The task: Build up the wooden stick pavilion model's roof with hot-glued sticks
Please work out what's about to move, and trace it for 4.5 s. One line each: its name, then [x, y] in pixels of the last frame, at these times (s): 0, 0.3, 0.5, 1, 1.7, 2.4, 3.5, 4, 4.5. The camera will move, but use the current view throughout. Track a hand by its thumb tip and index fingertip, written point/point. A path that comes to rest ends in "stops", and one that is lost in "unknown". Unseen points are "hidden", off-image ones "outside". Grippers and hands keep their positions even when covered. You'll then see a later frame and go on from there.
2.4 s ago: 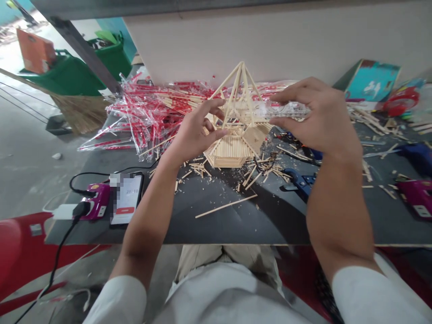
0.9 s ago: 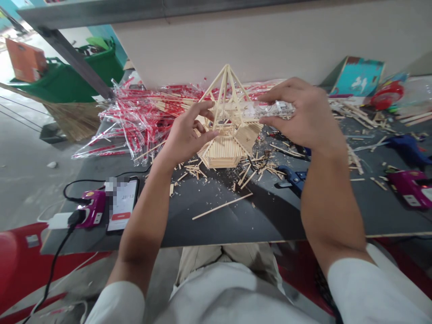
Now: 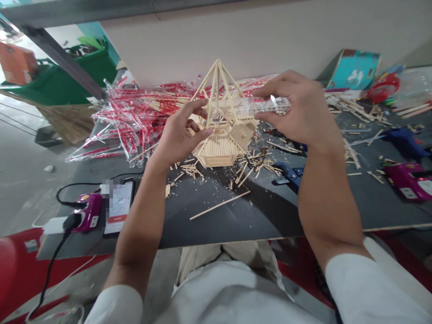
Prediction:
clear plastic ruler: [248, 107] [249, 107] [249, 108] [248, 108] [247, 107] [319, 176] [205, 210] [211, 207] [212, 207]
short wooden stick: hidden hidden hidden hidden hidden hidden [240, 180] [221, 182] [218, 186]
left hand: [208, 134]/[208, 102] [209, 133]/[208, 101] [208, 133]/[208, 102] [209, 134]/[209, 102] [209, 134]/[208, 101] [204, 169]/[199, 134] [224, 170]/[217, 167] [214, 171]/[213, 172] [219, 171]/[215, 177]
right hand: [253, 116]/[247, 96] [252, 117]/[248, 98] [253, 116]/[248, 98] [254, 116]/[246, 98] [252, 117]/[246, 98] [329, 196]/[326, 180] [245, 179]/[245, 183] [216, 178]/[220, 178] [214, 184]/[218, 181]

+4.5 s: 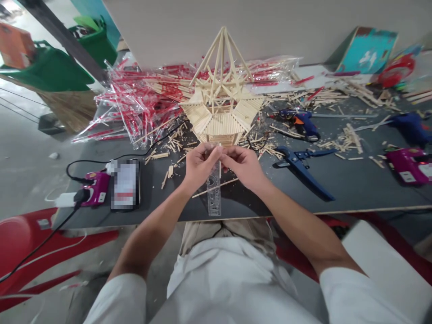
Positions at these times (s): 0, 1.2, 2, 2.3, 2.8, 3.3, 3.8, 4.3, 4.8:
clear plastic ruler: [214, 183] [213, 182] [213, 183] [212, 182] [211, 178] stops
short wooden stick: [221, 162] [220, 164] [220, 163] [220, 163] [213, 157] [210, 154] stops
left hand: [222, 148]/[218, 156] [222, 149]/[224, 156] [225, 152]/[224, 160] [223, 150]/[223, 159] [213, 140]/[211, 156] [209, 139]/[208, 153] stops
right hand: [217, 158]/[220, 158] [218, 160]/[222, 158] [217, 163]/[222, 158] [217, 163]/[221, 158] [211, 163]/[214, 163] [209, 155]/[216, 162] stops

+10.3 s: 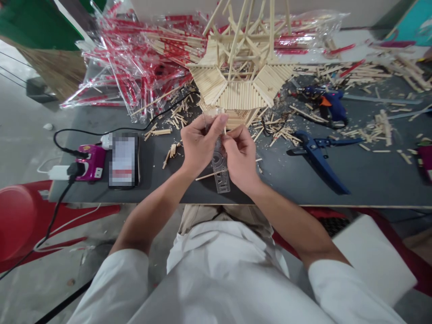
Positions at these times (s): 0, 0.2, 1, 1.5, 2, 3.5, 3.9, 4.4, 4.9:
clear plastic ruler: [219, 157] [220, 158] [186, 151] stops
short wooden stick: [225, 132] [225, 132] [238, 138] [239, 146] [238, 142] [255, 139] [250, 140] [246, 142] [243, 140]
left hand: [225, 116]/[223, 128] [225, 116]/[222, 127] [170, 116]/[151, 104] [233, 149]/[234, 145] [232, 146]/[233, 142] [237, 149]/[246, 140] [236, 150]/[246, 139] [233, 152]/[248, 139] [232, 148]/[241, 138]
right hand: [223, 135]/[231, 145] [222, 135]/[231, 145] [241, 146]/[247, 151] [243, 152]/[249, 153] [242, 149]/[247, 152] [310, 164]/[321, 142] [261, 147]/[258, 135] [256, 144]/[251, 141] [250, 141]/[245, 140]

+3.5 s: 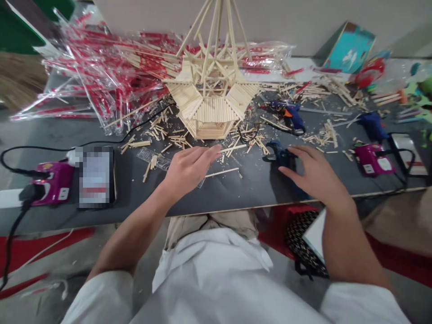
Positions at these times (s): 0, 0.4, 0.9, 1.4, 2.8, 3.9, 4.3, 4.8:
short wooden stick: [230, 149] [226, 150] [223, 152] [220, 150] [216, 153] [220, 154] [224, 152] [220, 149]
left hand: [215, 158]/[222, 150] [215, 159]/[222, 149] [212, 161]/[224, 149] [211, 158]/[218, 148] [207, 155]/[211, 154] [209, 156]/[210, 156] [204, 156]/[215, 155] [209, 153]/[214, 152]
right hand: [279, 167]/[286, 148] [236, 156]/[232, 145] [231, 154]/[227, 151] [226, 151]/[222, 150] [219, 155]/[217, 154] [216, 157]/[216, 155] [267, 171]/[277, 144] [294, 176]/[308, 156]

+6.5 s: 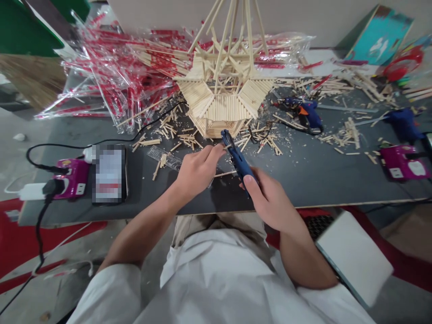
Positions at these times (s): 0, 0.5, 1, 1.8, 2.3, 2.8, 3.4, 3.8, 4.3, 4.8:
short wooden stick: [229, 147] [228, 147] [223, 148] [211, 160] [207, 149] [230, 77] [231, 46] [232, 60] [227, 63] [236, 60]
blue hand cutter: [240, 163] [239, 164] [238, 164] [252, 167] [302, 166] [326, 158] stops
left hand: [222, 154]/[224, 147] [222, 155]/[223, 148] [221, 153]/[221, 150] [204, 168]/[211, 160] [205, 154]/[207, 151] [232, 81]/[225, 86] [227, 46]/[222, 60] [225, 72]/[216, 50] [224, 71]/[218, 69] [226, 67]/[221, 71]
right hand: [244, 177]/[240, 177] [242, 177]/[238, 177] [240, 174]/[240, 186] [253, 179]/[258, 185] [302, 175]/[326, 164] [304, 144]/[307, 124] [234, 41]/[234, 51] [246, 49]/[243, 56] [234, 55]/[231, 63] [244, 56]/[241, 55]

